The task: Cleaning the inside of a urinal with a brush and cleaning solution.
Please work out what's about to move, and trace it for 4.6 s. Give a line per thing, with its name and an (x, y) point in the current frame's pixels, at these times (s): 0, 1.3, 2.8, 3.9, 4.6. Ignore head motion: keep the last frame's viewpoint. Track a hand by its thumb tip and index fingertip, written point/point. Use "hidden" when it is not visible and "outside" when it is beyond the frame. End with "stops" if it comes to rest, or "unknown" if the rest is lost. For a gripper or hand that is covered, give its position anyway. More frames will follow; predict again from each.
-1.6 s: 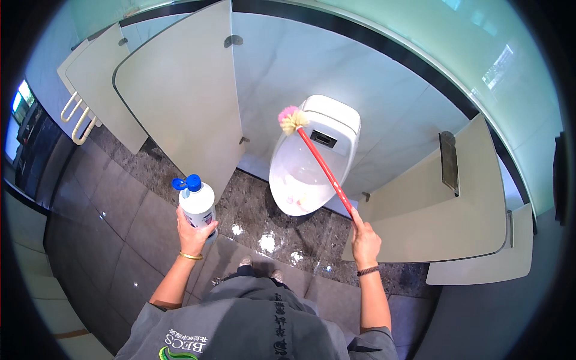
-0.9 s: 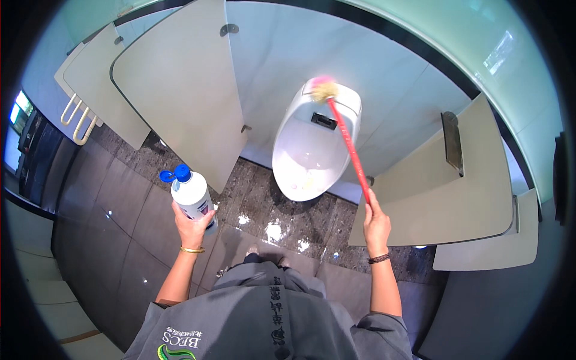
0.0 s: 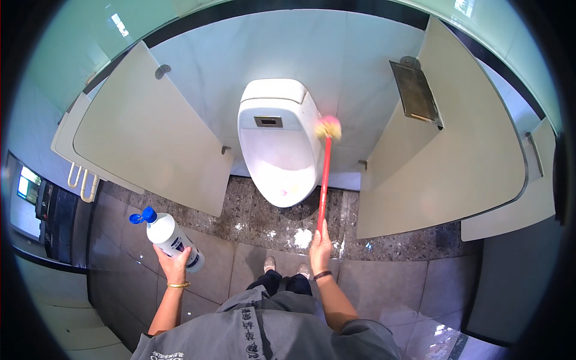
white cleaner bottle with blue cap: (171, 238) (173, 271) (197, 296) (183, 297) (182, 293)
red-handled toilet brush: (325, 180) (301, 223) (290, 206) (286, 207) (270, 184)
left hand: (189, 250)/(161, 236) (186, 275)/(165, 271) (209, 297)/(192, 298) (195, 294)/(180, 298) (192, 292)/(177, 294)
right hand: (317, 231)/(324, 219) (315, 242)/(315, 237) (311, 218)/(311, 212) (303, 216)/(303, 212) (284, 199)/(285, 195)

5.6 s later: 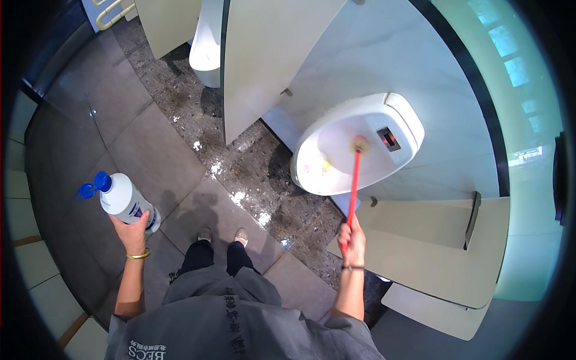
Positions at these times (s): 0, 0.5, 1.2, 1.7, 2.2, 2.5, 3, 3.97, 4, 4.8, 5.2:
white cleaner bottle with blue cap: (127, 202) (140, 202) (151, 210) (152, 211) (161, 207) (163, 207) (154, 208) (150, 207) (148, 208) (149, 210) (149, 216)
red-handled toilet brush: (354, 193) (354, 202) (327, 196) (328, 200) (352, 180) (343, 177) (349, 180) (369, 191) (371, 196) (336, 188) (327, 195)
left hand: (147, 213)/(115, 199) (161, 215)/(125, 197) (175, 222)/(139, 205) (175, 224)/(142, 209) (181, 223)/(145, 205) (182, 225)/(147, 205) (174, 224)/(141, 205) (177, 220)/(145, 201) (174, 221)/(142, 203) (169, 225)/(139, 207) (168, 228)/(139, 212)
right hand: (356, 218)/(351, 212) (353, 233)/(355, 224) (346, 224)/(344, 213) (344, 230)/(342, 221) (355, 215)/(355, 206) (352, 207)/(352, 201) (356, 213)/(355, 207) (365, 232)/(365, 226) (365, 236)/(366, 230) (344, 221)/(344, 212) (344, 224)/(342, 215)

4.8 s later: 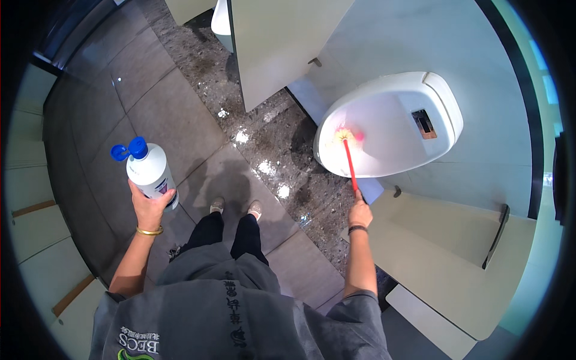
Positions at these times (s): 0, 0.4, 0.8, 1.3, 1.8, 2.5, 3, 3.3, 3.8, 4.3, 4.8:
white cleaner bottle with blue cap: (151, 173) (151, 179) (149, 173) (150, 171) (144, 175) (130, 177) (125, 182) (130, 181) (154, 189) (182, 208) (163, 287)
red-handled toilet brush: (351, 167) (342, 173) (349, 183) (355, 192) (351, 181) (309, 181) (307, 181) (320, 207) (345, 203) (377, 209) (377, 239)
left hand: (172, 190)/(141, 169) (171, 193)/(141, 174) (171, 188)/(138, 169) (172, 188)/(140, 166) (165, 190)/(134, 170) (146, 193)/(120, 173) (139, 197)/(117, 177) (145, 197)/(122, 175) (173, 207)/(143, 179) (196, 235)/(161, 198) (181, 300)/(148, 276)
right hand: (357, 202)/(357, 193) (356, 205)/(355, 196) (360, 214)/(360, 205) (362, 221)/(362, 212) (356, 212)/(356, 203) (317, 215)/(320, 207) (314, 214)/(316, 208) (317, 234)/(319, 229) (331, 223)/(333, 218) (336, 239)/(345, 232) (344, 255)/(355, 246)

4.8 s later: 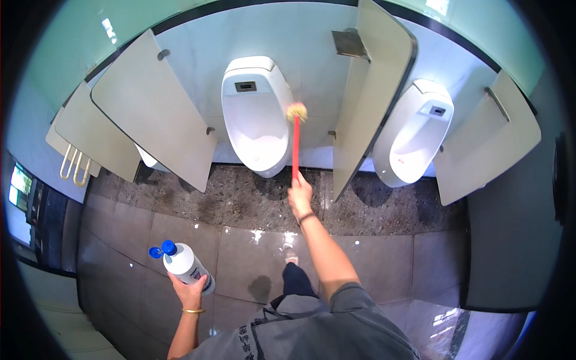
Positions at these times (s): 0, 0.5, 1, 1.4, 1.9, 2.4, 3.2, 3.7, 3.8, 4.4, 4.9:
white cleaner bottle with blue cap: (186, 265) (218, 280) (371, 240) (397, 215) (398, 180) (398, 166) (404, 155) (401, 149) (401, 149) (409, 159) (403, 176)
red-handled toilet brush: (296, 148) (308, 195) (413, 238) (432, 187) (419, 169) (426, 175) (424, 165) (430, 168) (432, 173) (421, 167) (423, 163)
left hand: (205, 275)/(173, 259) (238, 290)/(203, 276) (381, 257)/(362, 236) (403, 234)/(389, 209) (401, 202)/(391, 174) (402, 181)/(391, 160) (406, 168)/(399, 151) (405, 161)/(399, 145) (405, 160)/(399, 144) (412, 173)/(401, 150) (410, 193)/(395, 171)
right hand: (294, 177)/(296, 168) (315, 221)/(314, 214) (415, 264)/(413, 259) (435, 213)/(435, 204) (430, 196)/(428, 191) (437, 200)/(434, 192) (438, 192)/(435, 183) (443, 189)/(438, 181) (447, 194)/(442, 186) (442, 187)/(437, 183) (443, 180)/(439, 177)

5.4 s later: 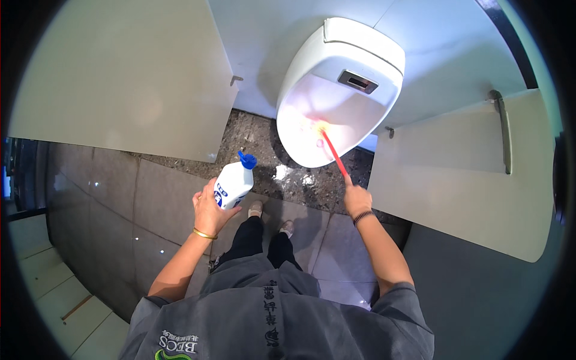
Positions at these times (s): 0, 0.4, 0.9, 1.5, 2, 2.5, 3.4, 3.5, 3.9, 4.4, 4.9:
white cleaner bottle with blue cap: (230, 184) (227, 189) (219, 196) (196, 206) (196, 203) (203, 196) (202, 198) stops
red-handled toilet brush: (336, 156) (355, 185) (348, 169) (325, 179) (327, 176) (335, 176) (343, 175) (352, 160) (355, 153) (360, 166) (356, 155)
left hand: (238, 211)/(217, 178) (236, 214)/(212, 184) (230, 220)/(201, 193) (214, 227)/(183, 204) (213, 224)/(183, 199) (215, 221)/(185, 195) (218, 222)/(183, 194) (216, 223)/(181, 196) (211, 222)/(176, 200) (214, 221)/(179, 197) (215, 220)/(181, 195)
right hand: (350, 191)/(348, 179) (367, 237)/(367, 219) (357, 206)/(359, 191) (337, 214)/(339, 200) (343, 207)/(340, 193) (343, 209)/(344, 196) (349, 211)/(352, 201) (354, 209)/(357, 197) (359, 209)/(363, 198) (366, 210)/(363, 197) (361, 203)/(361, 185)

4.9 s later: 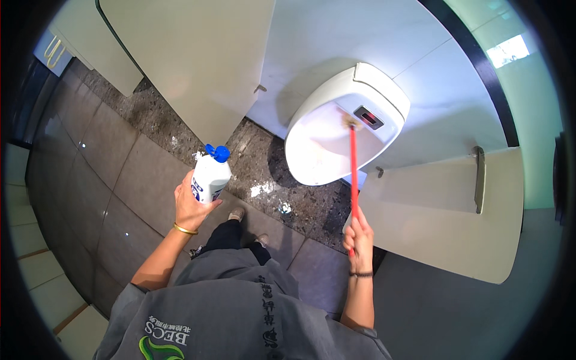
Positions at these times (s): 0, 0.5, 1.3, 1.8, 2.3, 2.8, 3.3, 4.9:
white cleaner bottle with blue cap: (210, 177) (213, 177) (212, 178) (216, 174) (221, 171) (217, 174) (215, 175) (207, 183)
red-handled toilet brush: (355, 178) (342, 166) (324, 162) (341, 158) (340, 163) (345, 172) (357, 189) (330, 190)
left hand: (218, 203)/(196, 170) (220, 203)/(199, 170) (220, 206)/(199, 169) (221, 203)/(200, 165) (227, 201)/(206, 162) (225, 203)/(205, 164) (225, 205)/(202, 166) (216, 207)/(195, 174)
right hand: (351, 218)/(353, 204) (346, 213)/(347, 201) (316, 188)/(315, 177) (346, 177)/(342, 171) (346, 188)/(341, 179) (351, 211)/(350, 194) (352, 232)/(354, 215) (346, 216)/(346, 208)

